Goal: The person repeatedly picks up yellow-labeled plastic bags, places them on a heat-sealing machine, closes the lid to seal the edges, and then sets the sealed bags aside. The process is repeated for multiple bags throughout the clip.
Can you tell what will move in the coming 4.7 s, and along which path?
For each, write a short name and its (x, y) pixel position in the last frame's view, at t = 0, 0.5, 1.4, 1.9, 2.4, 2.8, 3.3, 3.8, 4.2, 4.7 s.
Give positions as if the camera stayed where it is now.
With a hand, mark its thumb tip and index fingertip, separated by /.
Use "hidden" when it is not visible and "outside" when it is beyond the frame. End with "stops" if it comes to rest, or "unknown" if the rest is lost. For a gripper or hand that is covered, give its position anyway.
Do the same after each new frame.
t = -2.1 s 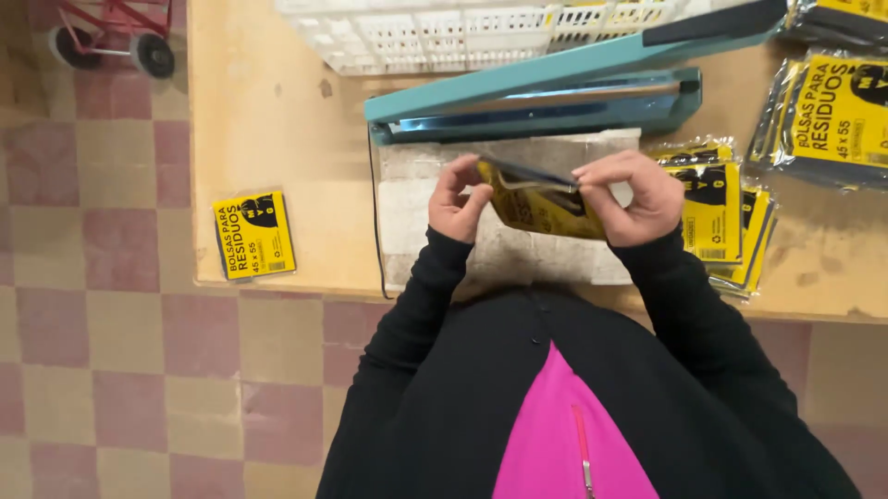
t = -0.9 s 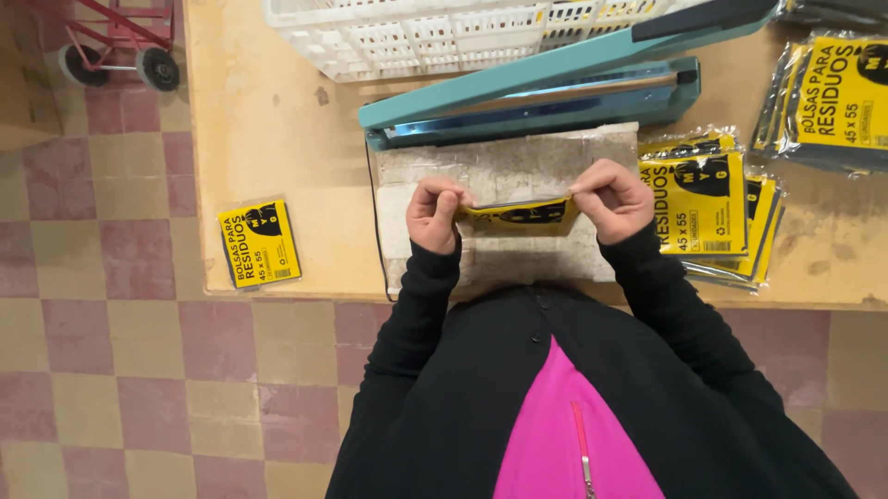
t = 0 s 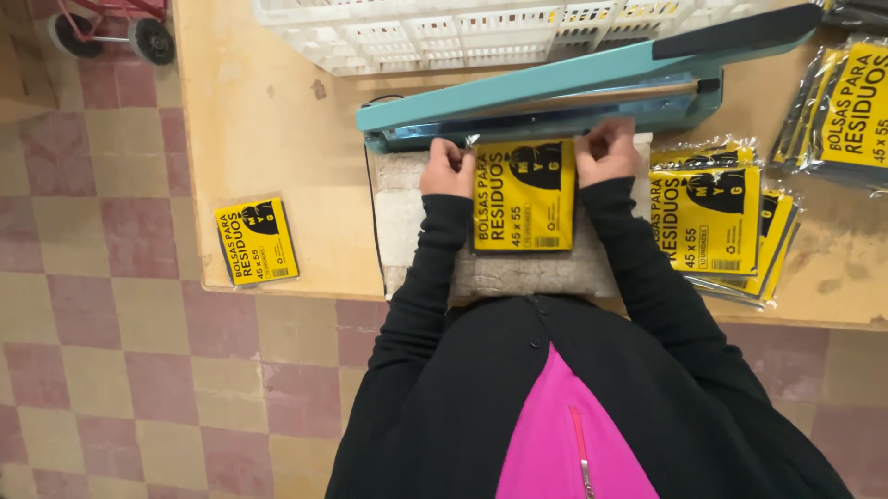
teal heat sealer with hinged lid: (562, 86) (562, 86) (556, 89) (542, 108) (560, 113) (555, 123) (557, 119) (555, 84) stops
yellow-labeled trash bag pack: (524, 195) (514, 177) (523, 170) (524, 175) (531, 187) (531, 187) (531, 187) (520, 165) (538, 154) (714, 210)
yellow-labeled trash bag pack: (255, 241) (255, 241) (255, 241) (255, 241) (255, 241) (255, 241) (265, 247) (235, 239) (243, 217) (516, 269)
left hand: (473, 150)/(457, 156) (462, 135)/(448, 148) (465, 137)/(455, 146) (466, 149)/(457, 146) (454, 190)/(441, 159) (334, 213)/(289, 200) (249, 234)/(223, 241) (205, 229)/(192, 229) (212, 222)/(199, 219) (455, 234)/(450, 229)
right hand: (583, 134)/(595, 129) (561, 115)/(559, 112) (530, 57)/(567, 50) (532, 91)/(564, 77) (552, 100)/(585, 85) (564, 106)/(592, 88) (547, 98)/(579, 82) (555, 128)/(571, 122) (569, 138)/(603, 112) (643, 226)/(683, 169)

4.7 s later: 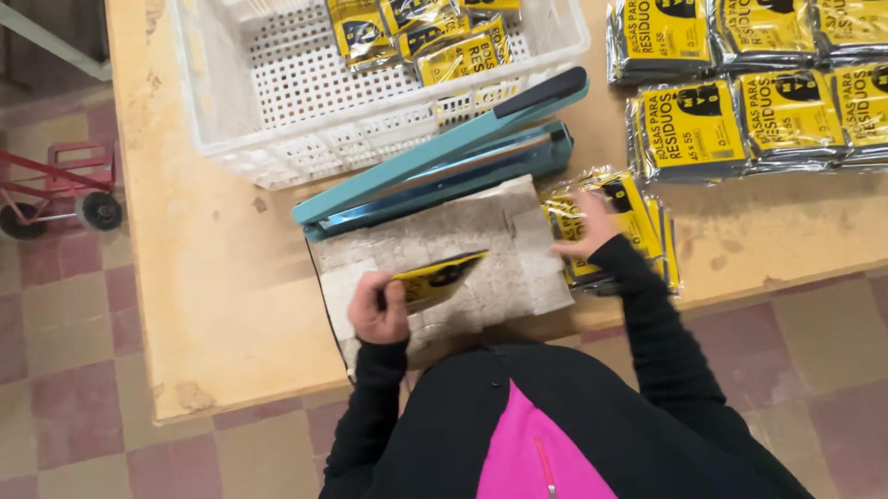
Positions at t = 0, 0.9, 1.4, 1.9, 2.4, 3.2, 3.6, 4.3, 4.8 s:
teal heat sealer with hinged lid: (437, 155) (437, 155) (437, 155) (437, 155) (437, 155) (452, 174) (452, 173) (455, 172) (453, 151)
yellow-labeled trash bag pack: (434, 280) (457, 285) (445, 241) (448, 233) (450, 235) (451, 235) (454, 237) (452, 232) (456, 222)
left hand: (391, 280)/(387, 278) (402, 258)/(403, 254) (390, 222)/(383, 224) (393, 214)/(384, 217) (393, 213)/(386, 212) (399, 217)/(386, 226) (424, 224)/(392, 220) (422, 217)/(397, 221) (412, 218)/(406, 220)
right hand: (552, 246)/(564, 195) (490, 232)/(488, 233) (470, 188)/(479, 182) (462, 178)/(461, 177) (424, 171)/(428, 169) (434, 166)/(445, 157) (433, 166)/(444, 159) (430, 164)/(446, 153) (477, 148)/(475, 148)

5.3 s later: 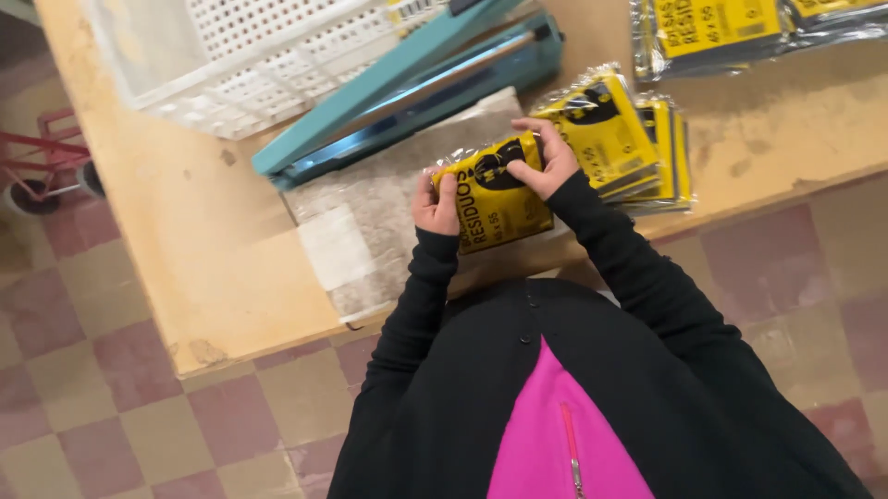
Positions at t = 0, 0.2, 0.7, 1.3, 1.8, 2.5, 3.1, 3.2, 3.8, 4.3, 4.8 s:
yellow-labeled trash bag pack: (597, 125) (597, 125) (597, 125) (597, 125) (597, 125) (531, 177) (588, 149) (619, 133) (741, 128) (766, 106) (736, 129)
yellow-labeled trash bag pack: (493, 191) (540, 199) (549, 163) (547, 177) (669, 166) (697, 172) (697, 172) (697, 172) (697, 172) hidden hidden
yellow-labeled trash bag pack: hidden hidden hidden hidden hidden hidden hidden hidden (522, 157) (522, 157) (503, 171)
left hand: (450, 178)/(446, 168) (509, 168)/(516, 165) (525, 176)/(524, 174) (556, 213)/(553, 215) (642, 177)/(609, 163) (511, 221)/(509, 227) (517, 209)/(506, 213) (520, 195)/(504, 195) (614, 187)/(582, 169) (647, 149)/(619, 140) (504, 211)/(480, 213)
right hand: (513, 162)/(518, 120) (584, 151)/(584, 131) (605, 99)/(605, 98) (573, 129)/(584, 112) (737, 153)/(752, 146) (516, 146)/(510, 114) (561, 138)/(566, 128) (580, 128)/(588, 119) (701, 156)/(710, 139) (744, 123)/(759, 102) (525, 144)/(519, 118)

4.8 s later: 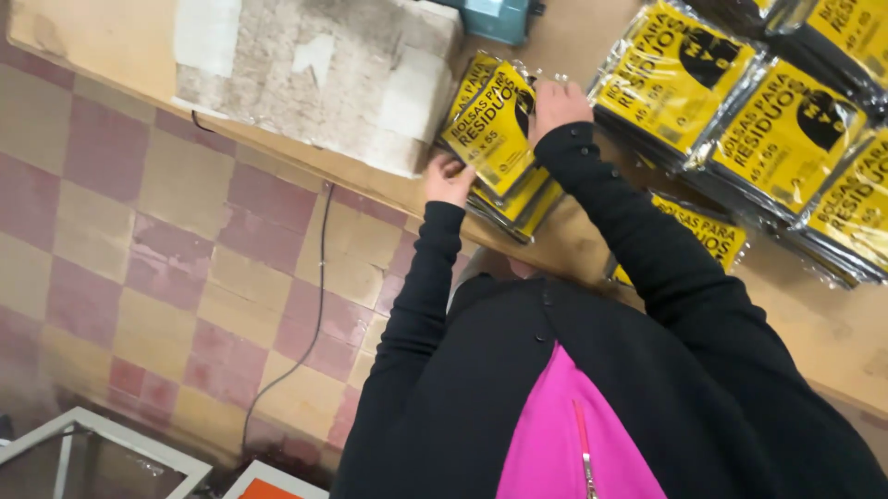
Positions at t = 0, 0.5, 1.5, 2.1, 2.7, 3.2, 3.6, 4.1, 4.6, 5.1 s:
yellow-labeled trash bag pack: (493, 128) (498, 127) (655, 238) (680, 247) (680, 247) (680, 247) hidden hidden hidden hidden
yellow-labeled trash bag pack: hidden hidden (476, 140) (471, 161) (481, 151) (596, 251) (661, 260) (665, 238) (675, 240) hidden
yellow-labeled trash bag pack: hidden hidden hidden hidden hidden (521, 207) (521, 207) (489, 172) (465, 184) (674, 243)
left hand: (471, 167)/(450, 153) (464, 160)/(456, 151) (523, 204)/(498, 190) (443, 219)/(433, 209) (455, 181)/(440, 159) (571, 249)/(571, 225) (638, 270)/(619, 250) (512, 210)/(479, 199) (442, 208)/(432, 200) (613, 229)/(606, 195)
right hand: (529, 116)/(541, 85) (526, 100)/(542, 87) (642, 236)/(695, 215) (476, 181)/(474, 147) (508, 171)/(524, 122) (678, 268)/(682, 271) (734, 272)/(744, 269) (680, 235)/(705, 224) (493, 163)/(515, 149) (723, 248)/(736, 252)

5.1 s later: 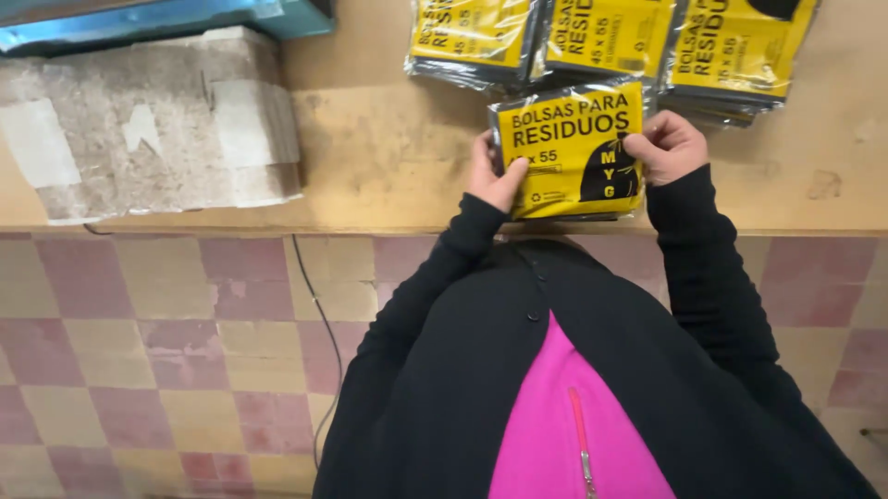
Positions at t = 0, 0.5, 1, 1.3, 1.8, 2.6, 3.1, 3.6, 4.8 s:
yellow-labeled trash bag pack: (569, 152) (590, 150) (598, 155) (595, 162) (675, 187) (736, 171) (736, 171) (736, 171) hidden
left hand: (518, 162)/(501, 134) (558, 158)/(510, 134) (566, 158)/(533, 144) (571, 176)/(555, 168) (650, 254)/(621, 247) (454, 217)/(452, 215) outside outside outside
right hand: (619, 139)/(633, 137) (597, 159)/(632, 139) (602, 162)/(614, 142) (611, 166)/(615, 140) (690, 179)/(687, 143) (557, 146)/(567, 76) outside outside outside

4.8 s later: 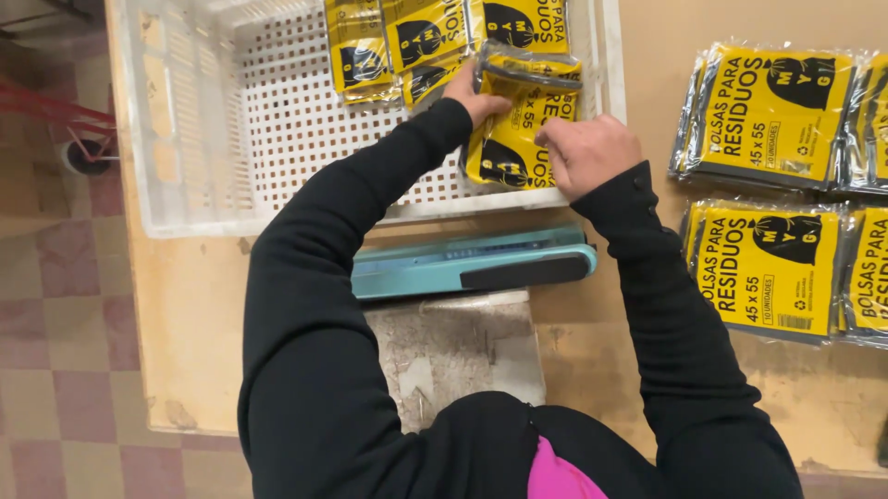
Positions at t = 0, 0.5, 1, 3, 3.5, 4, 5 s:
bunch of yellow-labeled trash bag packs: (520, 122) (370, 227) (259, 304) (178, 292) stops
bunch of yellow-labeled trash bag packs: (395, 42) (395, 42) (395, 42) (381, 35) (362, 54) (9, 290) (115, 427)
yellow-labeled trash bag pack: (524, 22) (524, 22) hidden (515, 30) (501, 21) (478, 5) (303, 391)
right hand: (548, 141)/(544, 140) (629, 79)/(620, 82) unknown

